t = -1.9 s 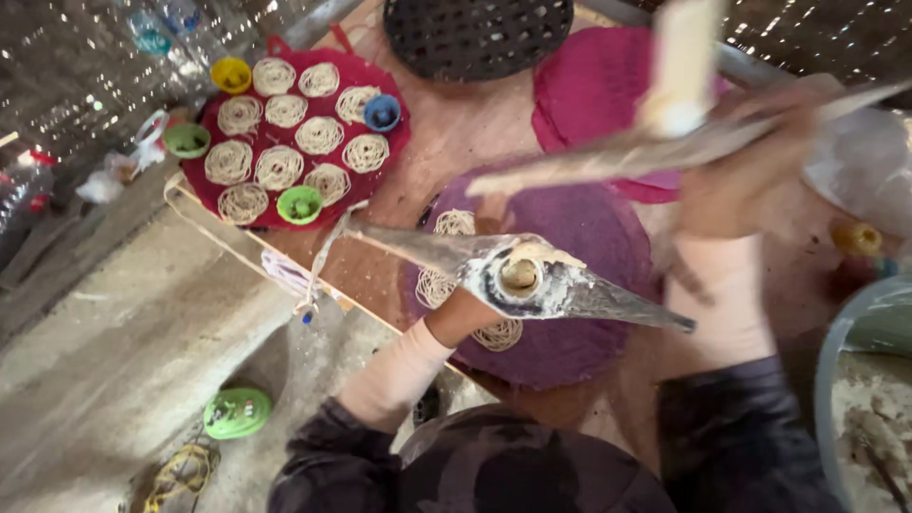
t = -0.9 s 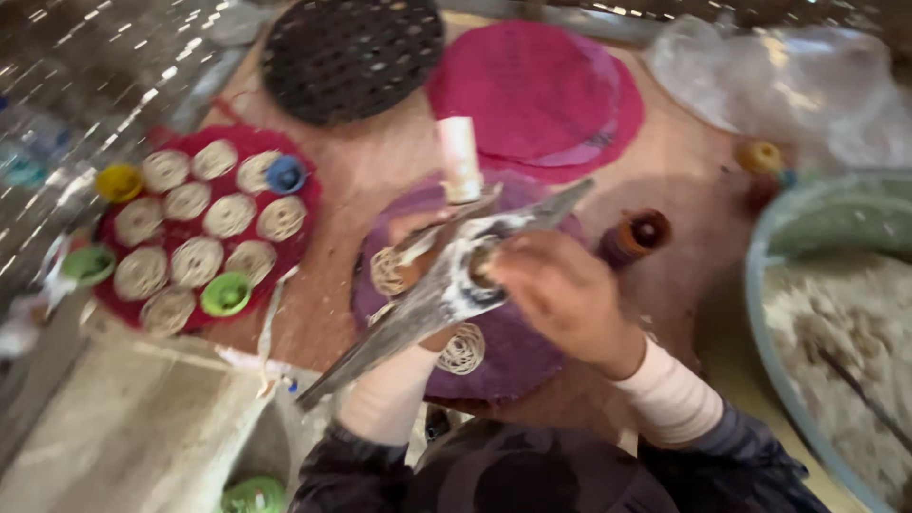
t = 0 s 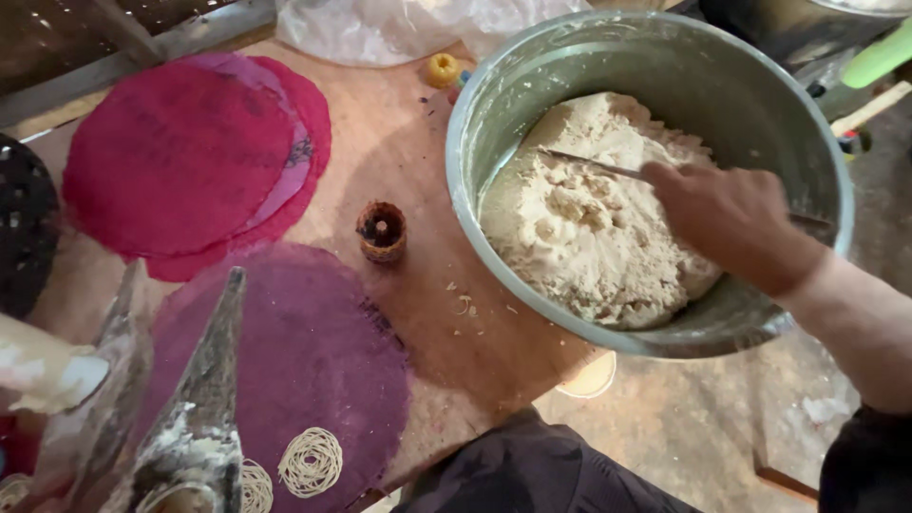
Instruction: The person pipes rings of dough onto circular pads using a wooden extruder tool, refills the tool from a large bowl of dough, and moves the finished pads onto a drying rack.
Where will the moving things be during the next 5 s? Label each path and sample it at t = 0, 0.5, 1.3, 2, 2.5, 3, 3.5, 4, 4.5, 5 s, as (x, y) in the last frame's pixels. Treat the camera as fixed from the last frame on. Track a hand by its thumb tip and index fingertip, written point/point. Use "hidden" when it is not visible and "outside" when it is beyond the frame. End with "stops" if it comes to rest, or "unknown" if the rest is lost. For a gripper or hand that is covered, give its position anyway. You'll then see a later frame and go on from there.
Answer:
wooden extruder barrel with two handles: (182, 482) (214, 505) (300, 419) (187, 417) outside (29, 496) outside (238, 505) (220, 263) (272, 233)
wooden plunger with white piston: (93, 382) (133, 387) (196, 351) (95, 389) (151, 390) (333, 426) (224, 484) (270, 436) (267, 254) (308, 220)
long wooden-handled spatula: (663, 181) (605, 221) (474, 399) outside (640, 371) (545, 365) hidden hidden hidden hidden
round purple pad on a tray: (264, 382) (264, 382) (264, 382) (264, 382) (264, 382) (264, 382) (264, 382) (264, 382) (264, 382) (282, 396)
left hand: (105, 455)/(136, 423) (107, 484)/(145, 449) (282, 362)/(224, 369) (232, 358)/(149, 390) (26, 463)/outside (119, 487)/(57, 418) outside outside outside outside
right hand: (662, 196)/(659, 182) (592, 228)/(588, 226) (556, 336)/(539, 309) (401, 391)/(382, 359) (614, 275)/(614, 259) (312, 440)/(297, 422) outside/(182, 419) (327, 481)/(291, 475) (294, 306)/(275, 283) (325, 260)/(308, 251)

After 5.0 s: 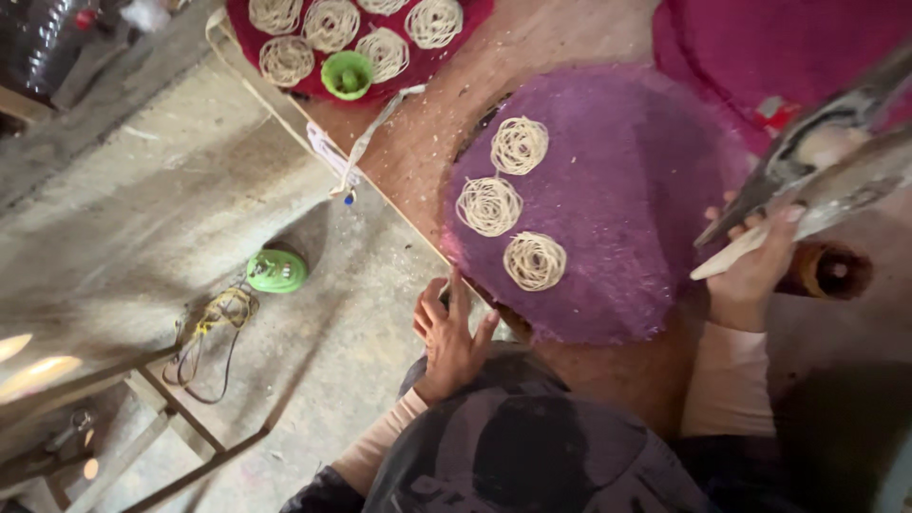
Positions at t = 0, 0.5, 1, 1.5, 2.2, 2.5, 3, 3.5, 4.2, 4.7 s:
wooden extruder barrel with two handles: (815, 140) (758, 223) (721, 181) (481, 59) (501, 122) (523, 135) (503, 122) (487, 106) (519, 108) (541, 127)
wooden plunger with white piston: (852, 178) (816, 269) (808, 206) (542, 12) (542, 92) (554, 100) (532, 85) (515, 70) (552, 78) (583, 107)
round purple pad on a tray: (596, 204) (547, 210) (530, 157) (495, 134) stops
left hand: (496, 316)/(454, 270) (417, 250)/(425, 233) (392, 114)/(394, 117) outside outside/(373, 26) outside/(380, 5) outside outside outside (540, 88)/(548, 85)
right hand: (804, 214)/(774, 181) (698, 293)/(722, 258) (716, 279)/(738, 235) (582, 100)/(555, 99) (613, 130)/(607, 145) (638, 134)/(636, 157) (605, 117)/(622, 153) (575, 103)/(607, 131) (605, 123)/(614, 116) (623, 137)/(619, 120)

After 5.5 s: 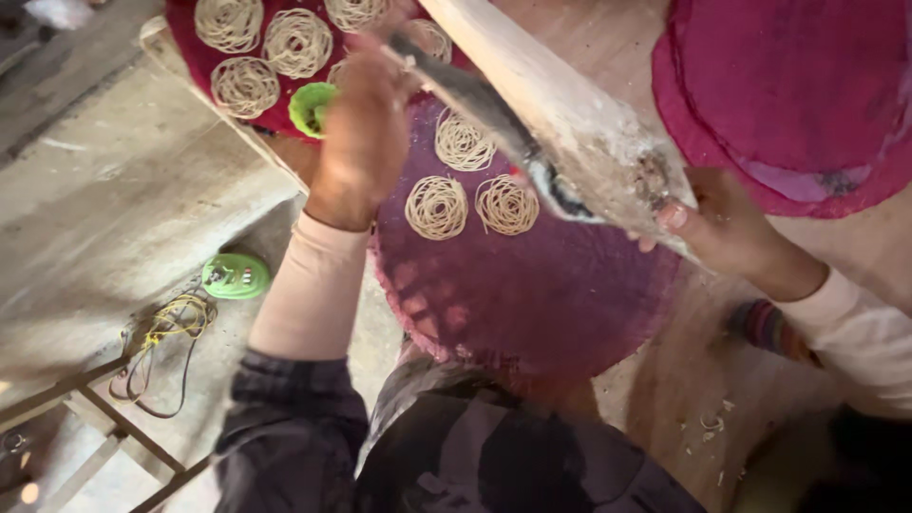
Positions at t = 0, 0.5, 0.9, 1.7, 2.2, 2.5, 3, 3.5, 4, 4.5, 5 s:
wooden extruder barrel with two handles: (559, 185) (463, 258) (482, 255) (434, 268) (454, 253) (470, 243) (453, 242) (456, 214) (512, 275) (534, 306) (588, 286)
wooden plunger with white piston: (613, 157) (494, 227) (503, 221) (454, 232) (481, 226) (507, 218) (493, 218) (503, 193) (575, 326) (672, 369) (851, 346)
left hand: (393, 71)/(422, 50) (252, 146)/(310, 186) (276, 149)/(304, 178) (198, 155)/(249, 205) (253, 147)/(291, 199) (275, 149)/(346, 123) (446, 215)/(456, 195) (429, 265)/(391, 208) (524, 288)/(542, 256) (510, 328)/(526, 294) (570, 327)/(601, 291)
right hand: (665, 215)/(629, 210) (548, 224)/(549, 251) (563, 216)/(579, 244) (516, 239)/(556, 250) (539, 234)/(570, 229) (551, 240)/(560, 227) (539, 238)/(543, 214) (553, 218)/(553, 204) (626, 101)/(631, 41) (663, 305)/(704, 287) outside

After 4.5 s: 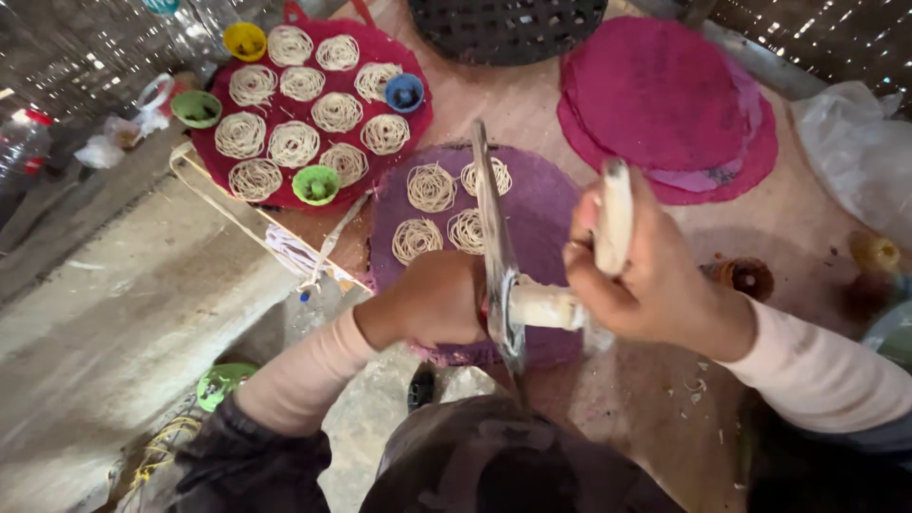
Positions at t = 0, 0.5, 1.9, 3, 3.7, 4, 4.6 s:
wooden extruder barrel with two handles: (502, 306) (542, 283) (625, 263) (604, 291) (735, 292) (754, 282) (725, 216)
wooden plunger with white piston: (596, 292) (689, 228) (676, 197) (659, 200) (736, 207) (742, 180) (698, 151)
long wooden-handled spatula: hidden hidden hidden outside outside outside (774, 322)
left hand: (488, 330)/(494, 299) (538, 319)/(554, 285) (650, 248)/(655, 207) (621, 239)/(620, 205) (744, 246)/(741, 223) (766, 259)/(774, 252) (755, 209)/(715, 156)
right hand: (576, 252)/(587, 221) (747, 161)/(784, 113) outside outside outside outside (750, 355)/(777, 331)

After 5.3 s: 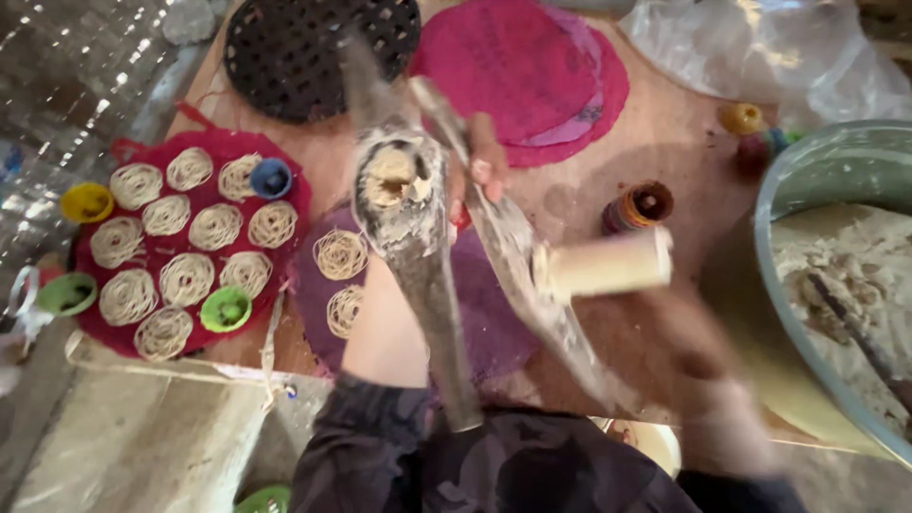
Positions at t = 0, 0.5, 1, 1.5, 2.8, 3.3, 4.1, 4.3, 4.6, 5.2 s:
wooden extruder barrel with two handles: (396, 188) (372, 237) (416, 305) (433, 247) (420, 241) (361, 292) (397, 279) (368, 298) (400, 291) (392, 303)
wooden plunger with white piston: (530, 271) (561, 210) (433, 273) (479, 222) (453, 206) (362, 248) (401, 247) (374, 262) (400, 256) (395, 265)
left hand: (412, 229)/(452, 209) (410, 238)/(396, 216) (440, 321)/(430, 301) (323, 329)/(272, 337) (281, 251)/(248, 227) (102, 340)/(169, 274) (219, 292)/(248, 302) (177, 303)/(213, 314) (218, 299)/(245, 312) (200, 307)/(234, 314)
right hand: (653, 285)/(612, 274) (592, 205)/(532, 223) (447, 315)/(433, 218) (505, 272)/(456, 277) (496, 249)/(471, 253) (427, 222)/(437, 262) (456, 229)/(489, 241) (428, 246)/(462, 253) (450, 241)/(494, 248) (444, 254)/(491, 255)

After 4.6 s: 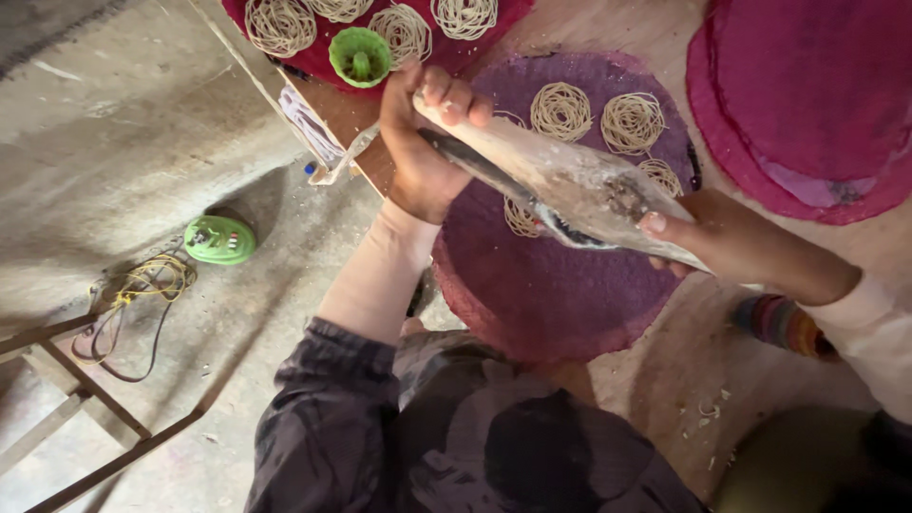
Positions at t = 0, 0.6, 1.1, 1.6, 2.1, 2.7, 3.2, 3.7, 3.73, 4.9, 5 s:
wooden extruder barrel with two handles: (563, 222) (549, 227) (565, 211) (568, 196) (595, 184) (500, 225) (503, 218) (492, 238) (493, 238) (472, 208) (474, 209)
wooden plunger with white piston: (598, 192) (589, 197) (610, 196) (619, 194) (647, 173) (531, 195) (531, 191) (521, 212) (525, 209) (515, 187) (516, 187)
left hand: (405, 64)/(420, 104) (386, 57)/(411, 97) (472, 59)/(523, 77) (575, 173)/(575, 166) (548, 163)/(531, 127) (288, 68)/(351, 129) (307, 68)/(353, 120) (299, 87)/(344, 148) (299, 82)/(344, 144) (466, 176)/(479, 158) (463, 177)/(469, 158)
right hand: (649, 221)/(659, 257) (634, 228)/(655, 262) (653, 242)/(646, 224) (662, 240)/(654, 216) (688, 225)/(673, 206) (575, 197)/(570, 240) (584, 194)/(599, 236) (572, 220)/(596, 261) (574, 217)/(599, 257) (570, 208)/(577, 208) (567, 209)/(575, 213)

